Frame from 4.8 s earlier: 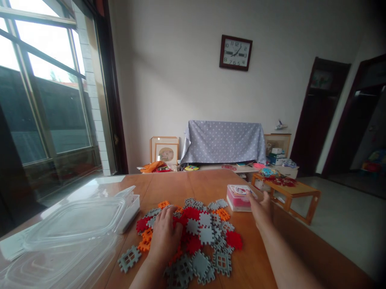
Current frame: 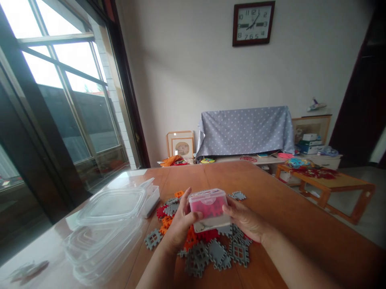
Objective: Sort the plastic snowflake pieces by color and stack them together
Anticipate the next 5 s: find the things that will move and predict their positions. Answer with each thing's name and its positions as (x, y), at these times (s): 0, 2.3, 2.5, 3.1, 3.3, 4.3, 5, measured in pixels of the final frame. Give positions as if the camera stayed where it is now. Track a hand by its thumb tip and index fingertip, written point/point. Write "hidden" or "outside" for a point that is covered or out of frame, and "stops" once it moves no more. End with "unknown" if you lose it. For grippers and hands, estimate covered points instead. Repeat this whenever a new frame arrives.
small clear plastic box with picture label: (209, 210) (200, 199) (197, 201) (196, 202) (199, 199) (202, 197) (201, 196)
right hand: (225, 210)/(214, 197) (203, 218)/(220, 190) (204, 217)/(221, 189) (206, 216)/(217, 188) (210, 209)/(219, 187) (218, 209)/(217, 187) (218, 208)/(217, 188)

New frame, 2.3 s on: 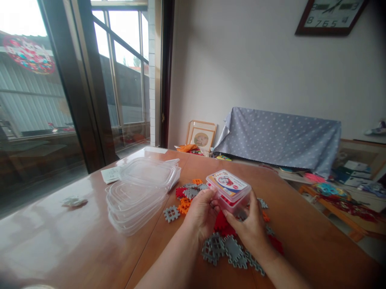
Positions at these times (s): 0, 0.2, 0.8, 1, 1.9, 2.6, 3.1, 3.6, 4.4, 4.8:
small clear plastic box with picture label: (229, 191) (229, 192) (226, 192) (230, 191) (230, 190) (230, 189) (241, 185) (240, 181) (238, 177) (235, 174)
right hand: (227, 210)/(250, 189) (228, 209)/(253, 188) (233, 209)/(250, 186) (240, 204)/(250, 186) (242, 206)/(249, 185) (244, 206)/(252, 186) (251, 203)/(269, 184) unknown

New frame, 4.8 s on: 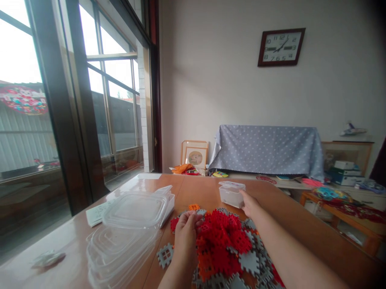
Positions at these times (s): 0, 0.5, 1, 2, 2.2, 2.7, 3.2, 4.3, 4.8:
pile of red, gray and orange snowflake pieces: (221, 248) (221, 248) (224, 259) (250, 265) (258, 265) (248, 262) (253, 263) (251, 263) (274, 274)
left hand: (197, 212)/(195, 215) (206, 222)/(205, 217) (218, 248)/(214, 224) (211, 218)/(206, 215) (212, 224)/(207, 214) (211, 227)/(204, 220) (215, 238)/(206, 222) (207, 224)/(204, 221) (215, 222)/(208, 216)
right hand: (238, 189)/(238, 190) (239, 197)/(239, 196) (221, 227)/(218, 211) (253, 225)/(247, 219) (257, 222)/(249, 217) (264, 222)/(269, 214) (267, 234)/(264, 229) (255, 225)/(254, 219) (237, 247)/(233, 221)

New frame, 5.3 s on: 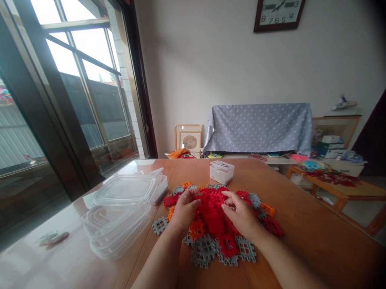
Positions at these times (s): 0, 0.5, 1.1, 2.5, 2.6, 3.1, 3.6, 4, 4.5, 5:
left hand: (203, 202)/(200, 192) (184, 193)/(185, 192) (187, 199)/(187, 198) (191, 200)/(186, 198) (191, 200)/(187, 197) (197, 201)/(196, 197) (195, 195)/(197, 192) (197, 195)/(194, 189) (207, 215)/(198, 198) unknown
right hand: (225, 205)/(222, 193) (203, 255)/(198, 218) (202, 242)/(191, 233) (213, 220)/(215, 200) (213, 221)/(214, 201) (212, 222)/(213, 204) (212, 224)/(214, 205) (220, 209)/(221, 197) (219, 211)/(221, 200) (221, 219)/(213, 204)

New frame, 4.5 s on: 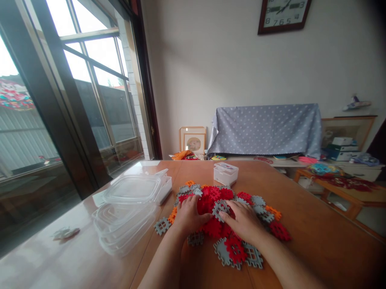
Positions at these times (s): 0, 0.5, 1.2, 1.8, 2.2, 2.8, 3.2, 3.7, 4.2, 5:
pile of red, gray and orange snowflake pieces: (217, 219) (215, 219) (215, 220) (213, 221) (212, 220) stops
right hand: (223, 213)/(225, 202) (224, 220)/(217, 205) (239, 198)/(238, 193) (238, 195)/(237, 190) (216, 199)/(219, 192) unknown

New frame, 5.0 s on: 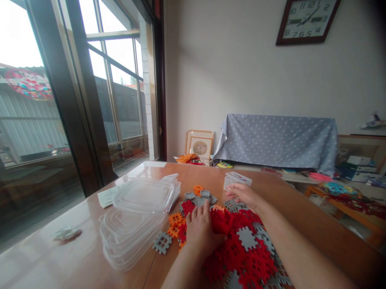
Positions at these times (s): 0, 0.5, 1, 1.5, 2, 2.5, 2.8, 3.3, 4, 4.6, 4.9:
pile of red, gray and orange snowflake pieces: (223, 237) (223, 237) (223, 237) (225, 240) (229, 242) (228, 242) (227, 243) (227, 242) (224, 243) (222, 238) (221, 237)
left hand: (226, 239)/(208, 202) (227, 238)/(215, 213) (226, 231)/(218, 214) (224, 228)/(215, 208) (271, 288)/(253, 227) (266, 280)/(251, 231) (255, 263)/(247, 228) (231, 240)/(226, 208) (226, 236)/(230, 216) (228, 235)/(233, 224) (226, 226)/(229, 219)

